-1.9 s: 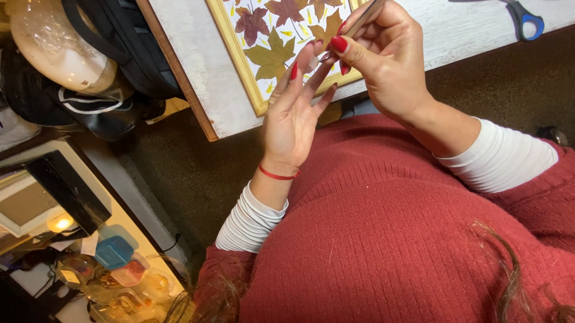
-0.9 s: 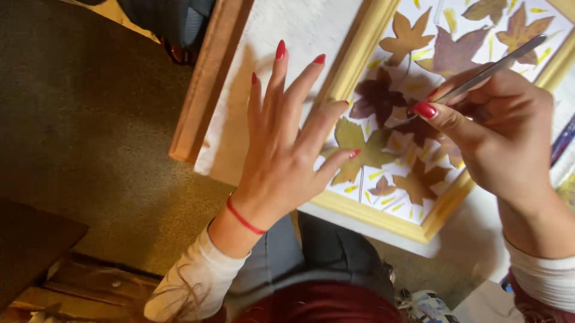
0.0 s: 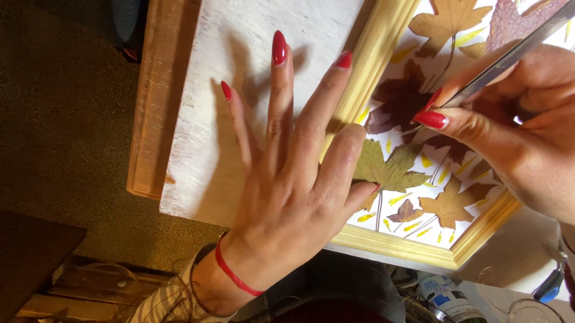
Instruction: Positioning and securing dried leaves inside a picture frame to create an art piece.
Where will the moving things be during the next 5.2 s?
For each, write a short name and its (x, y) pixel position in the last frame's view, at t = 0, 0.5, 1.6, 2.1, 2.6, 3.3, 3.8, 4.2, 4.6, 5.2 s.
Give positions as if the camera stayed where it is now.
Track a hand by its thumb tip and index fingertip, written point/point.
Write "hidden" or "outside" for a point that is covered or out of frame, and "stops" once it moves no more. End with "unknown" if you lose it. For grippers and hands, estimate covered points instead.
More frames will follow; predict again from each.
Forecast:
metal tweezers: (494, 70) (454, 72) (432, 82) (405, 94) (407, 106) (413, 110) (470, 134) (416, 224) (400, 211) (404, 215)
left hand: (368, 188)/(347, 143) (377, 179)/(348, 160) (364, 186)/(362, 171) (365, 199)/(365, 182) (353, 211)/(368, 189) (380, 224)/(357, 161) (384, 226)/(364, 165) (370, 247)/(349, 190) (370, 245)/(348, 182) (370, 231)/(342, 175)
right hand: (436, 112)/(441, 91) (413, 121)/(412, 104) (398, 129)/(394, 116) (388, 134)/(375, 122) (385, 133)/(381, 122) (388, 139)/(379, 126) (473, 141)/(451, 131) (406, 211)/(409, 194) (391, 203)/(400, 191) (385, 219)/(394, 195)

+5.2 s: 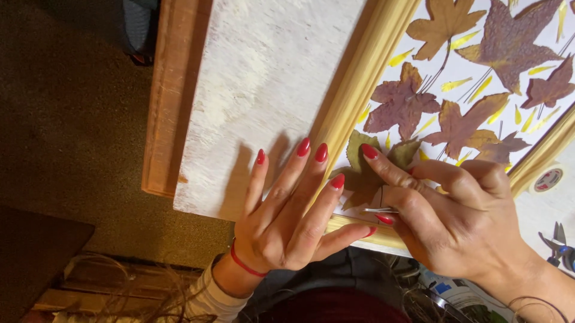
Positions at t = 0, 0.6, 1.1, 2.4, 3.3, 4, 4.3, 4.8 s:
metal tweezers: (392, 210) (384, 209) (378, 202) (430, 240) (547, 191) outside outside outside
small roll of white tape: (547, 179) (547, 179) (547, 179) (547, 179) (538, 173) outside outside outside
left hand: (359, 226)/(332, 173) (356, 222)/(327, 169) (358, 223)/(331, 170) (363, 249)/(357, 183) outside outside outside outside
right hand: (374, 215)/(382, 191) (376, 207)/(382, 187) (373, 200)/(384, 187) (419, 217)/(427, 217) (523, 195)/(553, 186) outside outside outside

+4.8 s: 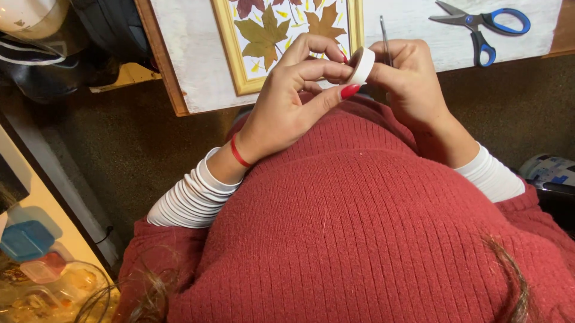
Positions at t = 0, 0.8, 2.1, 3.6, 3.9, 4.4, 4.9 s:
metal tweezers: (386, 49) (383, 44) (410, 97) (396, 92) (394, 93) (393, 101) (379, 93)
small roll of white tape: (360, 67) (356, 64) (344, 87) (348, 92) (346, 92) (346, 91) (340, 87)
left hand: (345, 89)/(352, 75) (351, 91)/(350, 75) (356, 111)/(342, 66) (353, 106)/(362, 72) (353, 105)/(360, 73) (353, 102)/(361, 69) (349, 99)/(354, 66)
right hand: (361, 66)/(354, 64) (360, 63)/(359, 61) (363, 95)/(377, 81) (360, 99)/(370, 84) (358, 97)/(368, 84) stops

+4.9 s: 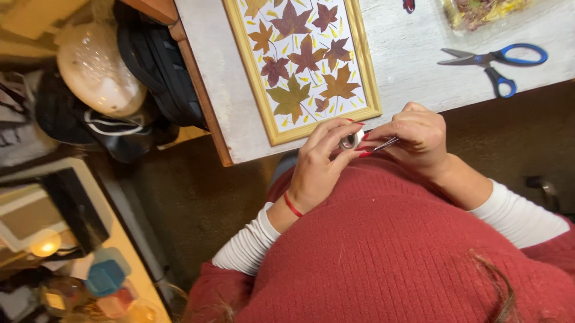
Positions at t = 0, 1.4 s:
left hand: (358, 152)/(358, 125) (355, 132)/(353, 118)
right hand: (366, 147)/(374, 135) (382, 101)/(381, 95)

